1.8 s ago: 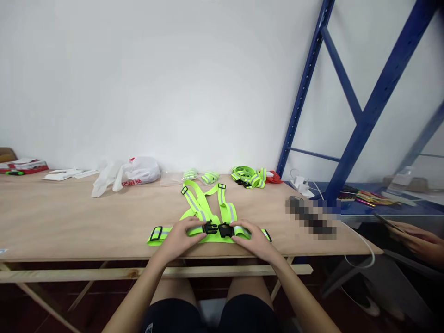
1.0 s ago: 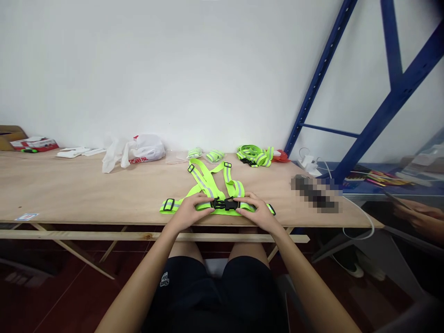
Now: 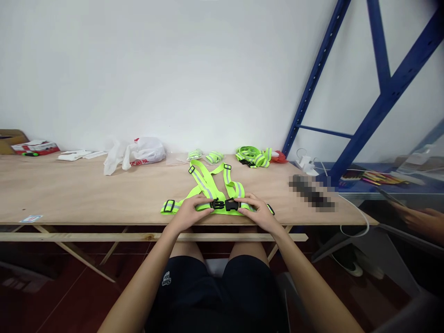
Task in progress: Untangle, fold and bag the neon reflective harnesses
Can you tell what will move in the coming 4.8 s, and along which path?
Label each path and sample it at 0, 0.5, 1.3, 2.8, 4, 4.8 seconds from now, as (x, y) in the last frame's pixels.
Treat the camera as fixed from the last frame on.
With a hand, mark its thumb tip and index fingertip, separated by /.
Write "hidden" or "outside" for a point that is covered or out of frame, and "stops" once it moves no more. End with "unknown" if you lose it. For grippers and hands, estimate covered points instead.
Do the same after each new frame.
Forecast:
left hand: (214, 209)/(215, 201) (214, 210)/(215, 201) (217, 214)/(218, 204) (217, 211)/(216, 201) (181, 200)/(180, 195) (175, 188)/(176, 188)
right hand: (238, 208)/(233, 200) (237, 208)/(232, 201) (234, 212)/(231, 202) (246, 201)/(244, 193) (268, 193)/(262, 181) (273, 187)/(265, 179)

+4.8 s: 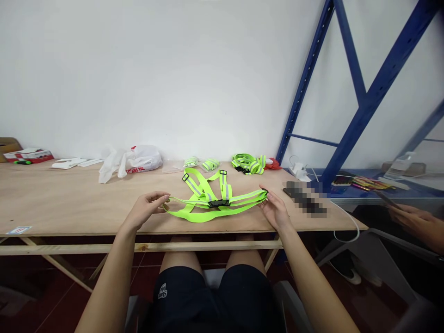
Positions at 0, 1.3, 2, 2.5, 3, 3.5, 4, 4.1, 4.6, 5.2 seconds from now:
left hand: (170, 196)/(171, 196) (170, 208)/(171, 208) (170, 206)/(172, 206) (167, 205)/(171, 206) (168, 205)/(171, 205) (171, 208)/(172, 206) (169, 209)/(172, 206) (170, 215)/(172, 206) (172, 216)/(172, 208) (199, 217)/(201, 205)
right hand: (266, 194)/(258, 186) (254, 210)/(250, 209) (255, 209)/(251, 207) (255, 209)/(252, 207) (257, 208)/(252, 207) (257, 208)/(255, 210) (257, 207)/(255, 205) (256, 207)/(253, 202) (251, 205)/(246, 199) (225, 219)/(222, 204)

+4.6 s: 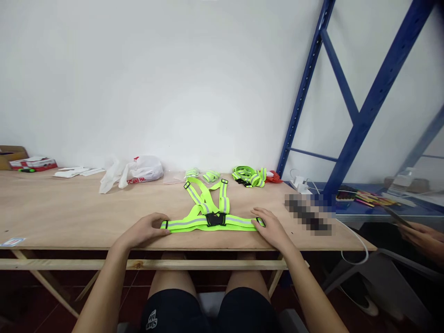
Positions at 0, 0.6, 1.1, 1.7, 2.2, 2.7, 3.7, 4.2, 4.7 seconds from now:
neon yellow reflective harness with black buckle: (212, 210) (211, 208) (212, 210) (212, 214) (211, 216) (211, 214) (208, 219) (205, 213) (202, 213)
left hand: (171, 230)/(171, 221) (198, 232)/(201, 219) (201, 232)/(207, 221) (203, 235)/(206, 223) (204, 231)/(206, 223) (235, 268)/(234, 235) (235, 260)/(234, 236) (232, 258)/(233, 236) (231, 259)/(232, 236)
right hand: (253, 220)/(248, 213) (226, 234)/(222, 218) (228, 232)/(224, 217) (227, 235)/(222, 223) (228, 228)/(227, 219) (230, 212)/(228, 206) (215, 190)/(218, 187) (208, 189)/(209, 188) (200, 212)/(201, 202)

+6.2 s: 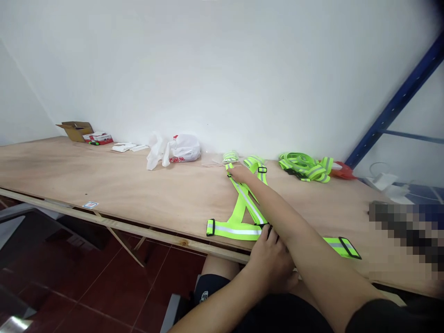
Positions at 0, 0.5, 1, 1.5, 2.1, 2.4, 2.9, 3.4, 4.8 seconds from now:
neon yellow reflective harness with black buckle: (248, 205) (251, 206) (255, 206) (258, 203) (257, 203) (258, 203) (256, 205) (261, 204) (280, 211)
left hand: (301, 271)/(301, 240) (305, 273)/(304, 244) (301, 272)/(300, 247) (298, 270)/(300, 247) (303, 267)/(300, 245) (305, 265)/(301, 245) (303, 266)/(301, 234) (297, 262)/(307, 242) (306, 206)/(293, 194)
right hand: (233, 176)/(230, 174) (234, 178)/(232, 177) (241, 172)/(237, 169) (246, 167)/(243, 165) (244, 164)/(242, 161) (242, 168)/(239, 165) (243, 175)/(240, 176) (270, 174)/(263, 171) (277, 256)/(269, 238)

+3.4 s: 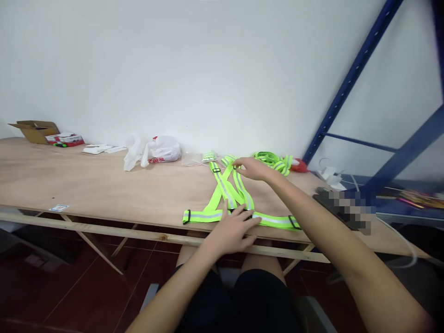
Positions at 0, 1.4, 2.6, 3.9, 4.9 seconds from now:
neon yellow reflective harness with black buckle: (230, 194) (242, 197) (239, 197) (233, 188) (237, 193)
left hand: (253, 235)/(261, 220) (255, 189)/(249, 182) (269, 242)/(271, 226) (256, 229)/(255, 233) (241, 219)/(237, 217)
right hand: (237, 169)/(233, 168) (241, 234)/(235, 221) (294, 231)/(284, 218) (223, 213)/(217, 209) (313, 204)/(317, 196)

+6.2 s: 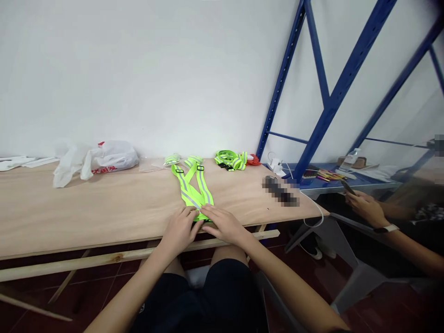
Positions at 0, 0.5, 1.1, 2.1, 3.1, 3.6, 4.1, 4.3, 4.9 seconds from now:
neon yellow reflective harness with black buckle: (196, 192) (197, 200) (198, 197) (198, 199) (195, 206) (195, 202) (198, 197) (199, 196) (198, 206)
left hand: (201, 220)/(201, 217) (199, 230)/(201, 221) (198, 206)/(196, 211) (203, 211)/(201, 211) (197, 234)/(195, 210) (192, 224)/(190, 220) (195, 203)/(191, 205) (194, 200)/(190, 200) (198, 233)/(195, 222)
right hand: (203, 229)/(197, 211) (208, 231)/(201, 220) (206, 205)/(204, 211) (206, 210)/(203, 206) (207, 233)/(199, 212) (207, 220)/(203, 209) (204, 200)/(207, 206) (206, 199)/(206, 195) (206, 232)/(202, 212)

